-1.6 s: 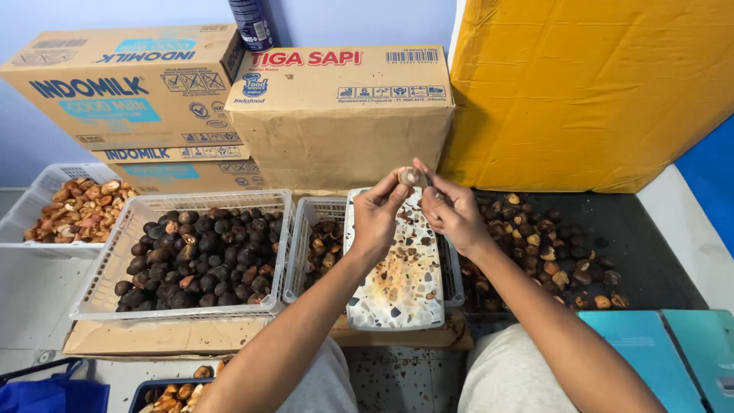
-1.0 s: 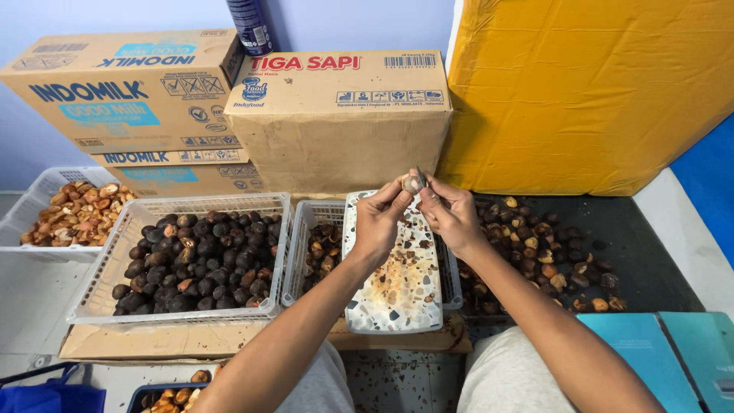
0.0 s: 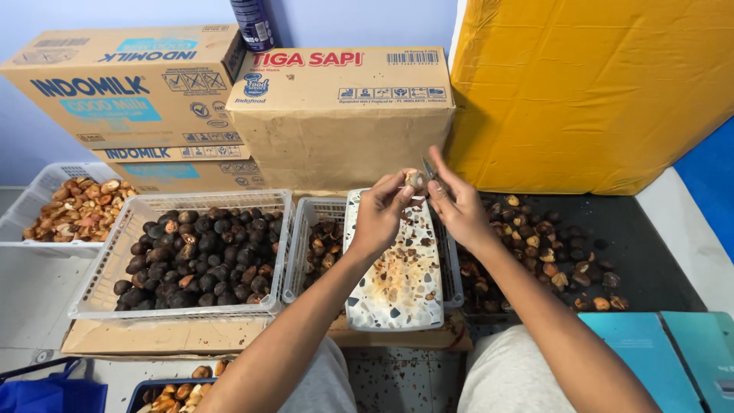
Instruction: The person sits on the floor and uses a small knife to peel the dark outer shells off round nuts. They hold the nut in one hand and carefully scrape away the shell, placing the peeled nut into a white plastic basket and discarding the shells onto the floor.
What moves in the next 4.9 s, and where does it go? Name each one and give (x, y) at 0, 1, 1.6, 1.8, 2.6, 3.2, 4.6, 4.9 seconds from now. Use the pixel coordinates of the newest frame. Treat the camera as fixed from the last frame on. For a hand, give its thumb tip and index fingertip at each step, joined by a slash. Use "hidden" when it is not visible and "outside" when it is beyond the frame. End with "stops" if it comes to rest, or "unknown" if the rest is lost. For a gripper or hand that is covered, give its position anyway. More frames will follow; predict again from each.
small teal paring knife: (432, 173) (426, 190) (418, 191) (415, 193) (411, 191) (421, 188) (419, 187) (433, 182)
right hand: (434, 184)/(433, 152) (421, 193)/(418, 152) (416, 199)/(411, 158) (415, 203)/(409, 161) (411, 195)/(402, 174) (424, 190)/(414, 166) (420, 195)/(411, 164) (434, 188)/(425, 162)

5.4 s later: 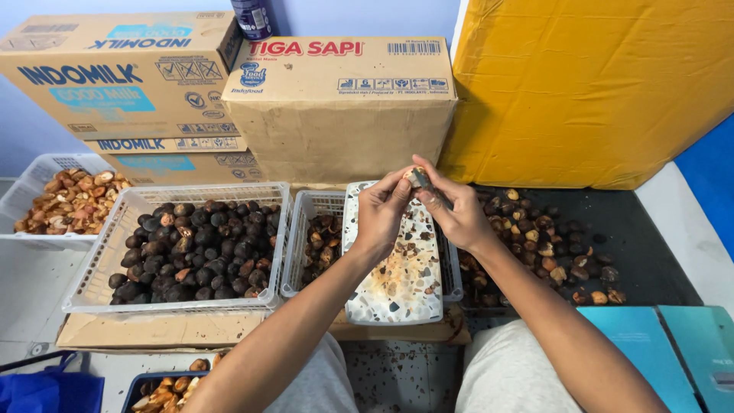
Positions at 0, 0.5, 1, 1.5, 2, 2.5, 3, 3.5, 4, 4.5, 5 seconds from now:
small teal paring knife: (425, 182) (424, 185) (430, 196) (428, 180) (439, 208) (470, 209) (516, 217) (481, 241) (477, 231) (490, 239) (393, 253)
pale partly peeled nut: (415, 177) (413, 176) (418, 185) (416, 189) (353, 193) hidden hidden hidden hidden hidden hidden
brown round nut: hidden hidden hidden hidden hidden hidden hidden hidden hidden (465, 231) (379, 258)
left hand: (410, 176)/(416, 163) (422, 185)/(415, 160) (426, 198)/(422, 178) (424, 201)/(422, 183) (361, 203)/(357, 186) (192, 340)/(197, 342) (470, 360)/(473, 357) (302, 255)/(293, 233) (347, 305)/(351, 287) (365, 297)/(365, 287) (361, 278)/(361, 273)
right hand: (422, 192)/(417, 158) (428, 194)/(417, 162) (427, 202)/(414, 166) (431, 188)/(421, 165) (438, 218)/(443, 195) (459, 217)/(450, 194) (516, 230)/(507, 231) (485, 249)/(483, 234) (476, 240)/(481, 234) (466, 233)/(459, 224) (387, 264)/(386, 251)

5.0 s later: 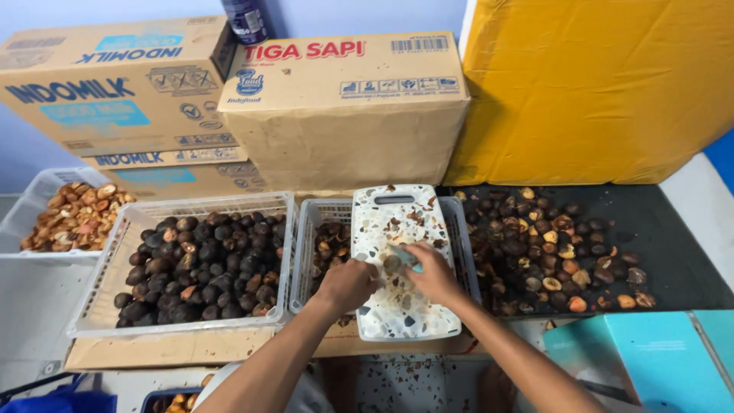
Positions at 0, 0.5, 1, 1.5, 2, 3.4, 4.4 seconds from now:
small teal paring knife: (406, 258) (436, 300) (415, 282) (405, 283) (404, 283) hidden (408, 283)
brown round nut: (392, 264) (374, 268) (393, 269) (391, 273) (392, 275) hidden hidden
left hand: (375, 286)/(375, 280) (373, 275)/(369, 275) (381, 275)/(386, 272) (383, 270)/(385, 277) (375, 261)/(380, 267) (392, 222)/(365, 212) (389, 247)/(386, 266)
right hand: (401, 270)/(400, 256) (427, 292)/(420, 285) (416, 302)/(414, 309) (406, 300)/(410, 304) (404, 302)/(409, 303) (401, 299)/(410, 298) (405, 297)/(409, 297)

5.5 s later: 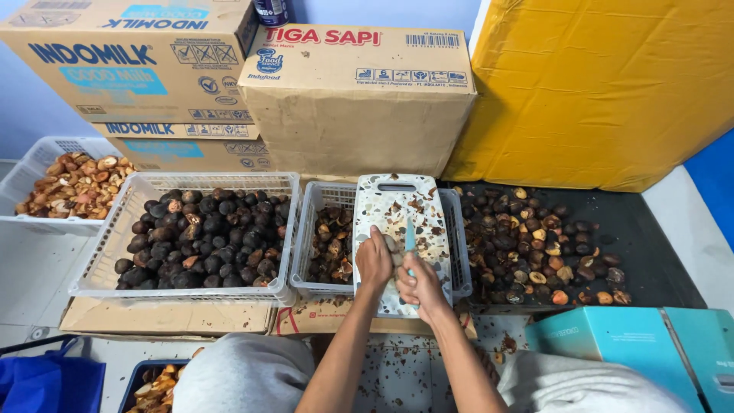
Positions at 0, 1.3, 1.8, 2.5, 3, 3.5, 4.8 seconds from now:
small teal paring knife: (409, 243) (445, 189) (436, 160) (439, 141) (431, 136) (429, 133) (447, 159)
brown round nut: (392, 249) (409, 187) (418, 158) (431, 136) (429, 137) (423, 138) (436, 159)
left hand: (379, 229)/(392, 255) (408, 178)/(410, 175) (423, 158)/(409, 144) (431, 137)/(423, 126) (429, 139)/(423, 125) (433, 140)/(422, 123) (437, 155)/(435, 151)
right hand: (408, 251)/(408, 270) (439, 176)/(434, 203) (440, 150)/(425, 167) (440, 146)/(436, 116) (433, 146)/(434, 126) (430, 143)/(428, 127) (458, 171)/(449, 141)

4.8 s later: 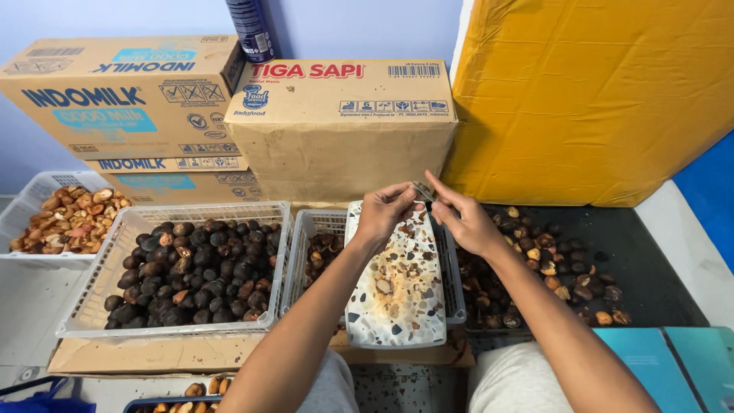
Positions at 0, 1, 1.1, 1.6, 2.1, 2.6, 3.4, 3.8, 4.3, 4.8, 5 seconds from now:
small teal paring knife: (427, 193) (417, 189) (421, 185) (421, 175) (434, 196) (454, 215) (418, 182) (417, 183) (435, 194) (445, 193) (447, 185)
brown round nut: (417, 192) (409, 187) (412, 186) (416, 184) (418, 181) (393, 177) (406, 176) (407, 175) (418, 176) (405, 180) (404, 181)
left hand: (417, 188)/(416, 183) (415, 185)/(410, 171) (418, 187)/(414, 172) (417, 184)/(416, 172) (413, 182)/(413, 170) (389, 179)/(389, 166) (401, 177)/(402, 173) (401, 176)/(402, 172) (413, 178)/(412, 168) (402, 178)/(400, 169) (405, 180)/(401, 175)
right hand: (437, 204)/(427, 175) (419, 195)/(412, 171) (421, 191)/(417, 169) (426, 185)/(425, 160) (433, 178)/(421, 196) (450, 213)/(453, 216) (421, 193)/(416, 166) (416, 191)/(410, 162) (434, 181)/(425, 163) (446, 197)/(447, 194) (450, 194)/(458, 168)

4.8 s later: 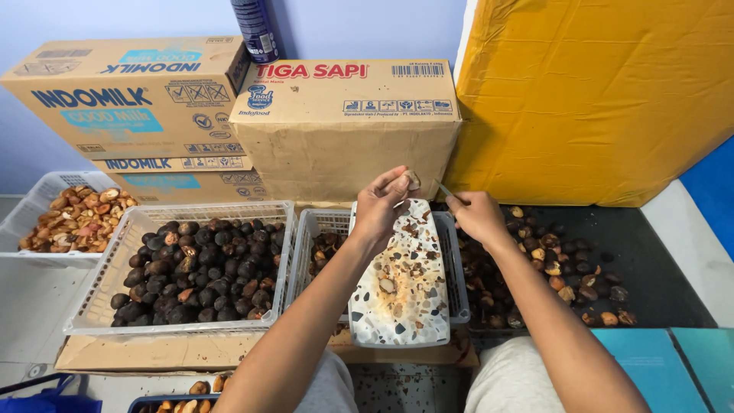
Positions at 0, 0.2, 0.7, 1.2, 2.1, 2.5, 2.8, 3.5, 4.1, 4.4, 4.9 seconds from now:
small teal paring knife: (450, 193) (451, 185) (427, 185) (425, 186) (429, 184) (439, 181) (426, 186) (441, 182) (434, 177) (460, 187) (440, 179)
brown round nut: (409, 180) (408, 181) (416, 188) (412, 185) (419, 181) (419, 177) (420, 181) (418, 174) (424, 181) (430, 180) (408, 179)
left hand: (406, 178)/(404, 169) (409, 179)/(406, 174) (426, 185)/(422, 175) (424, 188)/(416, 172) (428, 186)/(424, 174) (423, 179)/(422, 168) (421, 178)/(417, 168) (420, 174)/(419, 161) (429, 180)/(426, 164) (424, 179)/(427, 165) (411, 179)/(408, 171)
right hand: (450, 197)/(451, 194) (454, 194)/(462, 168) (436, 193)/(425, 171) (433, 199)/(422, 175) (431, 192)/(424, 165) (439, 188)/(432, 162) (430, 191)/(422, 160) (440, 184)/(431, 161) (433, 189)/(425, 174) (464, 173)/(451, 154) (443, 191)/(449, 158)

